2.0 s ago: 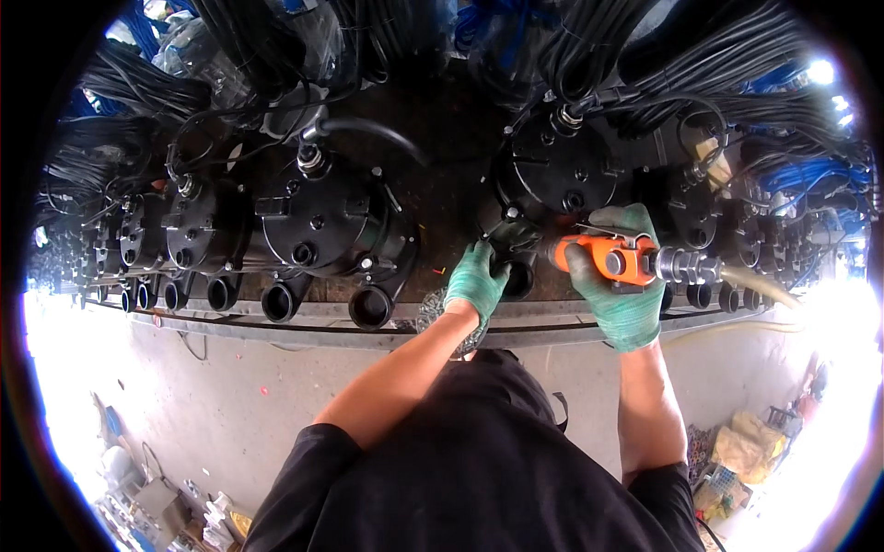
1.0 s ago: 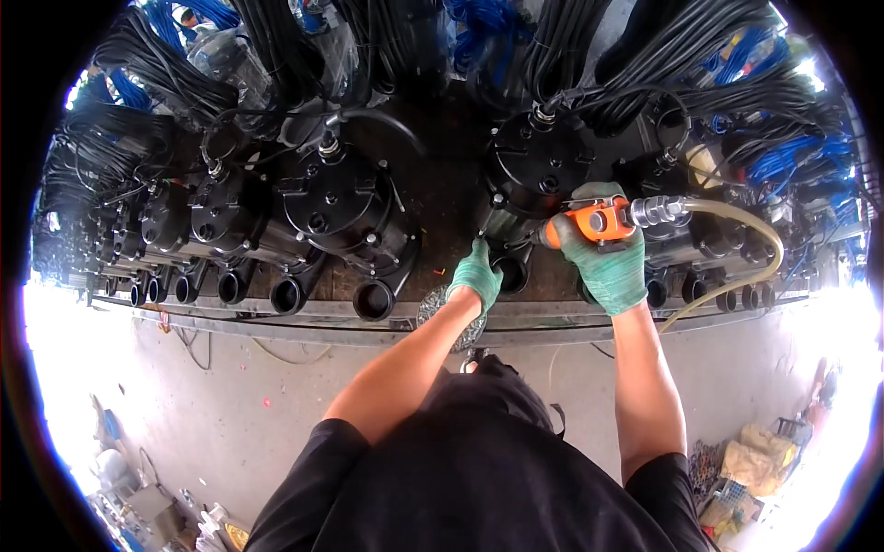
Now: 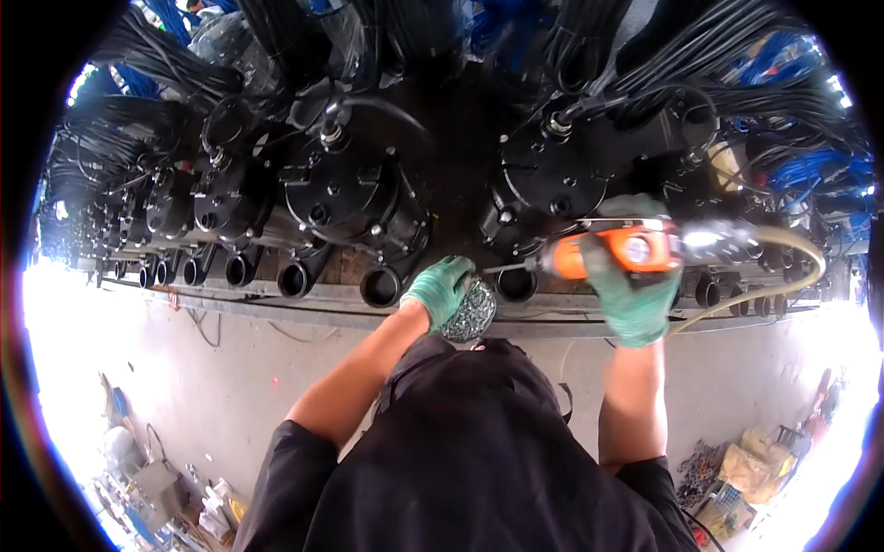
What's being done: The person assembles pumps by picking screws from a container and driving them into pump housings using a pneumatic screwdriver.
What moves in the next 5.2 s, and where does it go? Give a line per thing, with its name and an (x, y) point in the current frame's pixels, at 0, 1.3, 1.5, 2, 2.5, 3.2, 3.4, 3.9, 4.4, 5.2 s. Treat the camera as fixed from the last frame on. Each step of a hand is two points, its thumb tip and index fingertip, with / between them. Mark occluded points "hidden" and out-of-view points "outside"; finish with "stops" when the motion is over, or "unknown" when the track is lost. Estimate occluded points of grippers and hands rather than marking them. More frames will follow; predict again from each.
orange pneumatic screwdriver with air hose: (602, 254) (677, 303) (680, 304) (758, 247) (692, 164) (700, 179) (697, 173) (692, 158) (654, 156) (632, 157)
left hand: (469, 281)/(468, 269) (446, 299)/(450, 293) (426, 316)/(433, 306) (384, 186)/(370, 182) (473, 141)/(483, 143) (508, 153)/(526, 153) (507, 154)/(525, 154) (507, 161)/(529, 162) (509, 179)/(532, 180) (513, 195)/(534, 191)
right hand: (577, 246)/(604, 217) (689, 294)/(692, 268) (698, 293)/(703, 271) (784, 249)/(790, 231) (709, 155)/(729, 147) (716, 157)/(721, 162) (700, 152)/(714, 153) (716, 124)/(714, 128) (677, 134)/(693, 126) (636, 156)/(653, 139)

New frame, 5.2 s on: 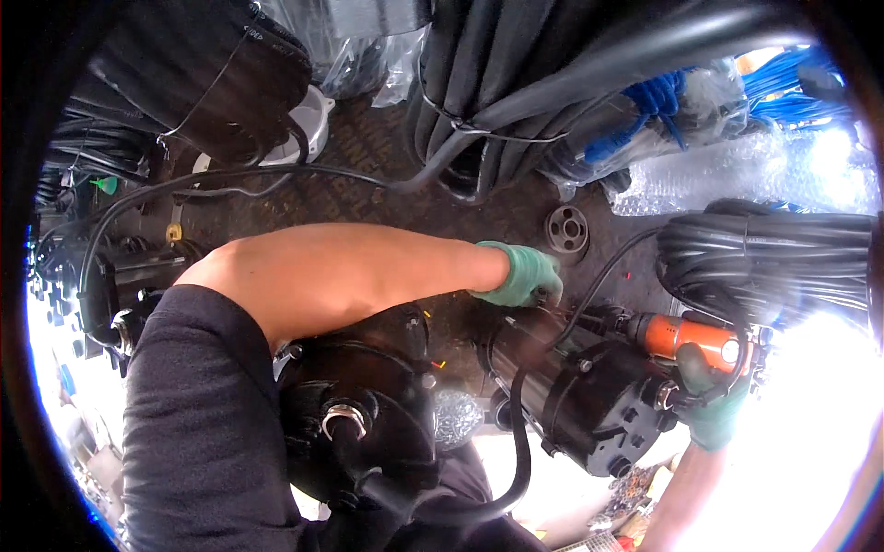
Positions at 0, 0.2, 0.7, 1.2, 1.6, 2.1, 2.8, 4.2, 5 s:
orange pneumatic screwdriver with air hose: (684, 339) (684, 335) (677, 337) (661, 338) (661, 337) (662, 333) (679, 321) (710, 465) (730, 481)
left hand: (527, 304)/(549, 298) (518, 307)/(535, 297) (519, 307)/(534, 302) (518, 304)/(531, 302) (519, 309)/(531, 303) (518, 307)/(527, 302) (500, 285)/(508, 267) (490, 408)/(486, 400) (443, 419)/(443, 396)
right hand: (690, 347)/(711, 323) (693, 344)/(712, 319) (711, 360)/(727, 335) (722, 376)/(736, 354) (727, 381)/(738, 359) (717, 371)/(728, 348) (667, 349)/(678, 285) (740, 457)/(730, 445) (760, 480)/(764, 457)

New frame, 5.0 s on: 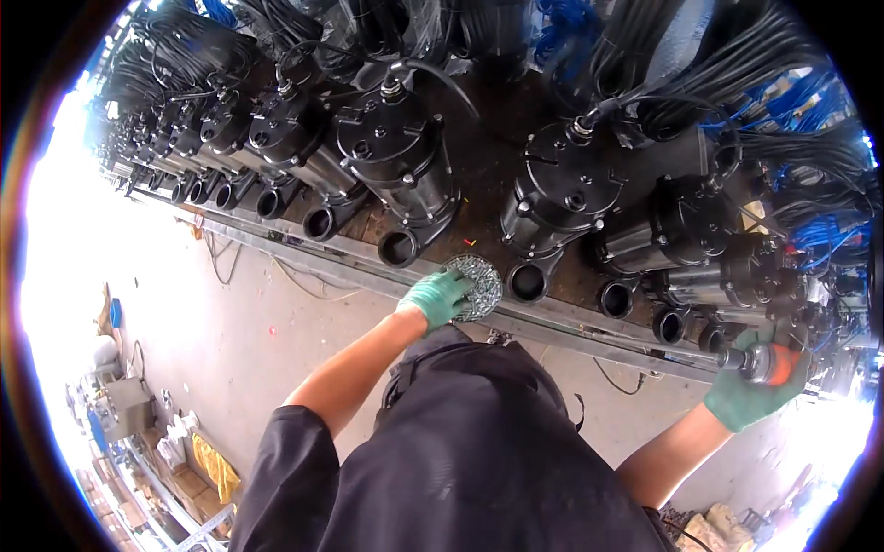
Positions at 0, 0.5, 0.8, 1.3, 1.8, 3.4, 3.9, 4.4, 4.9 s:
orange pneumatic screwdriver with air hose: (768, 364) (760, 361) (747, 343) (715, 288) (702, 285) (494, 152) (508, 146) (503, 144) (497, 145)
left hand: (466, 305)/(471, 286) (476, 300)/(478, 288) (479, 287)/(482, 278) (453, 285)/(475, 282) (464, 282)/(482, 284) (503, 224)/(514, 207) (504, 225)/(506, 208) (502, 231)/(505, 221) (508, 234)/(509, 209)
right hand: (806, 354)/(801, 325) (802, 351)/(790, 319) (793, 329)/(783, 300) (754, 253)/(748, 235) (705, 258)/(721, 236) (490, 184)/(480, 135) (504, 165)/(492, 127) (499, 164)/(486, 127) (488, 170)/(483, 133)

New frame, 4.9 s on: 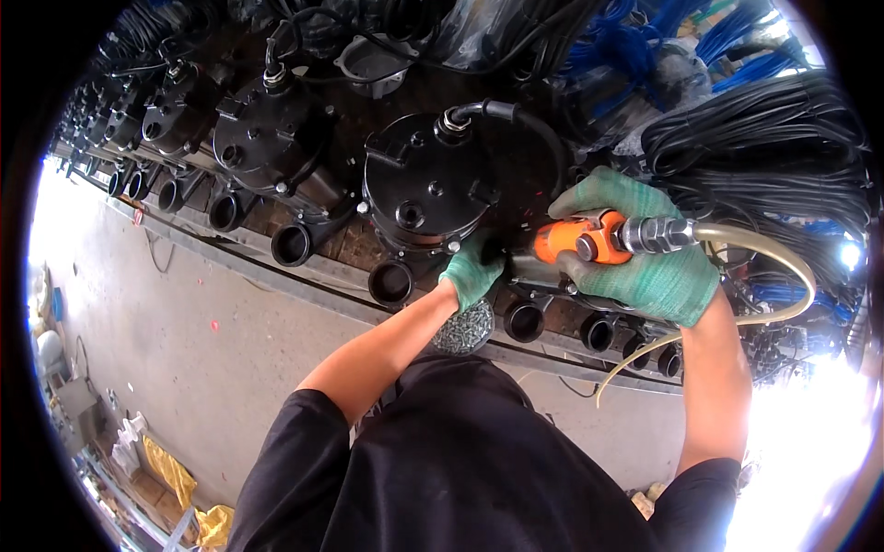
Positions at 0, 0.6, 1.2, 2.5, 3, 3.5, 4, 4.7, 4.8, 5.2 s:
orange pneumatic screwdriver with air hose: (583, 239) (569, 249) (577, 243) (571, 257) (705, 284) (704, 391) (677, 410) (668, 400) (666, 400) (659, 404)
small silver screw: hidden hidden hidden hidden hidden hidden hidden (534, 328) (540, 330) (551, 341)
left hand: (499, 260)/(501, 233) (499, 267)/(505, 246) (502, 264)/(504, 236) (470, 286)/(471, 273) (471, 326)/(475, 313) (448, 321)/(458, 303) (519, 346)/(524, 334) (530, 339)/(526, 328) (538, 342)/(534, 331) (548, 345)/(549, 336)
right hand: (568, 265)/(566, 217) (563, 280)/(552, 232) (569, 272)/(554, 228) (566, 280)/(549, 236) (725, 300)/(736, 225) (733, 412)/(742, 380) (701, 422)/(703, 399) (691, 414)/(688, 388) (689, 413)/(686, 387) (683, 415)/(678, 390)

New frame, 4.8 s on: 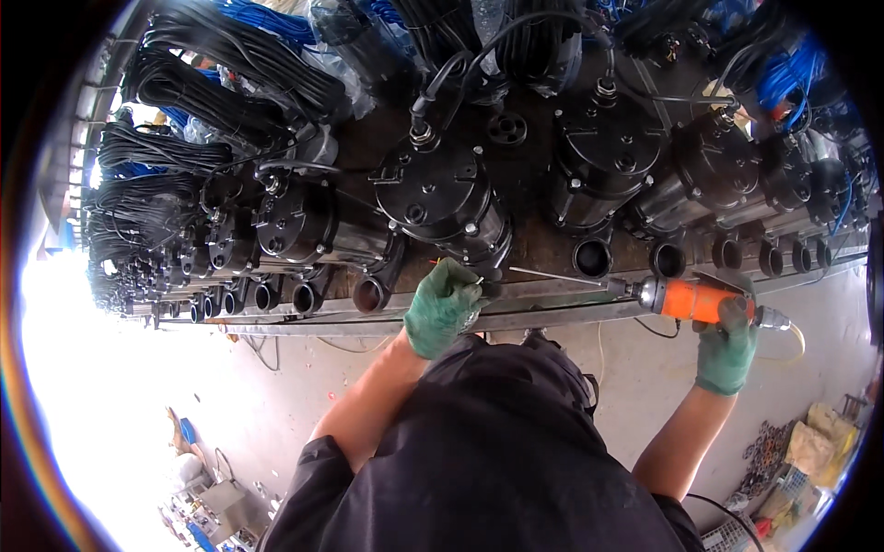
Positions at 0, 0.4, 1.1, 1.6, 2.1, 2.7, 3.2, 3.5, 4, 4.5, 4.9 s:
orange pneumatic screwdriver with air hose: (695, 301) (692, 311) (681, 310) (673, 304) (645, 285) (579, 219) (524, 152) (520, 165) stops
small silver screw: (479, 280) (494, 286) (518, 265) (532, 252) (520, 230) hidden hidden hidden hidden hidden hidden
left hand: (481, 293)/(476, 284) (487, 291)/(493, 283) (501, 309)/(509, 302) (520, 251)/(529, 246) (514, 227)/(525, 225) (518, 236)/(528, 233) (413, 250)/(420, 247) (391, 216)/(381, 158) (453, 144)/(436, 139) stops
right hand: (732, 306)/(722, 271) (728, 313)/(717, 281) (709, 312)/(707, 285) (701, 311)/(698, 287) (664, 295)/(671, 269) (579, 228)/(583, 186) (506, 181)/(521, 160) (499, 194)/(515, 175) stops

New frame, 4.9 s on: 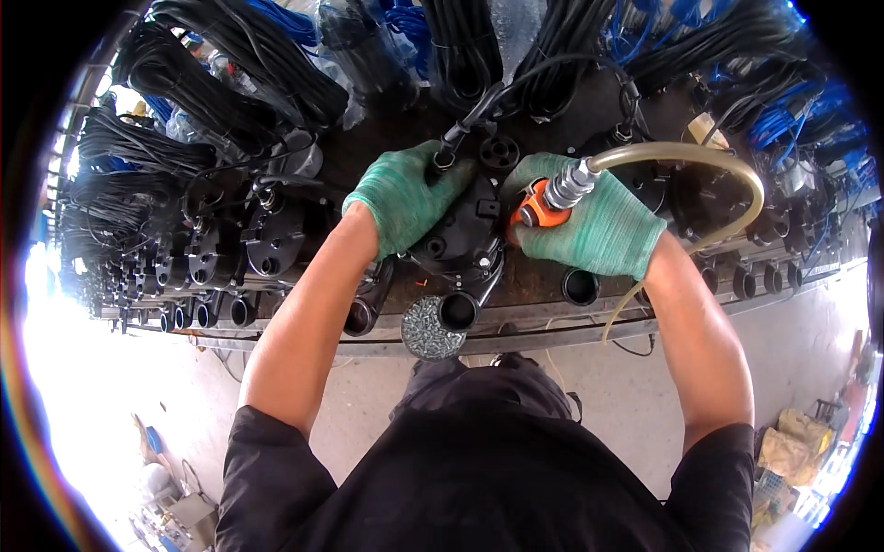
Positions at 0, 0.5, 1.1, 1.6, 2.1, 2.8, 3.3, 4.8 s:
orange pneumatic screwdriver with air hose: (543, 204) (594, 222) (543, 279) (483, 296) (456, 302) (443, 314) (661, 312) (698, 357)
left hand: (468, 171)/(449, 169) (473, 170)/(448, 162) (484, 163)/(454, 165) (486, 164)/(457, 167) (486, 166)/(461, 168) (484, 166)/(460, 161) (485, 165)/(458, 159) (655, 388)/(655, 375)
right hand: (525, 234)/(536, 210) (595, 237)/(585, 181) (551, 281)/(556, 244) (485, 307)/(478, 273) (459, 315)/(432, 284) (452, 328)/(415, 292) (696, 325)/(692, 269) (710, 345)/(706, 324)

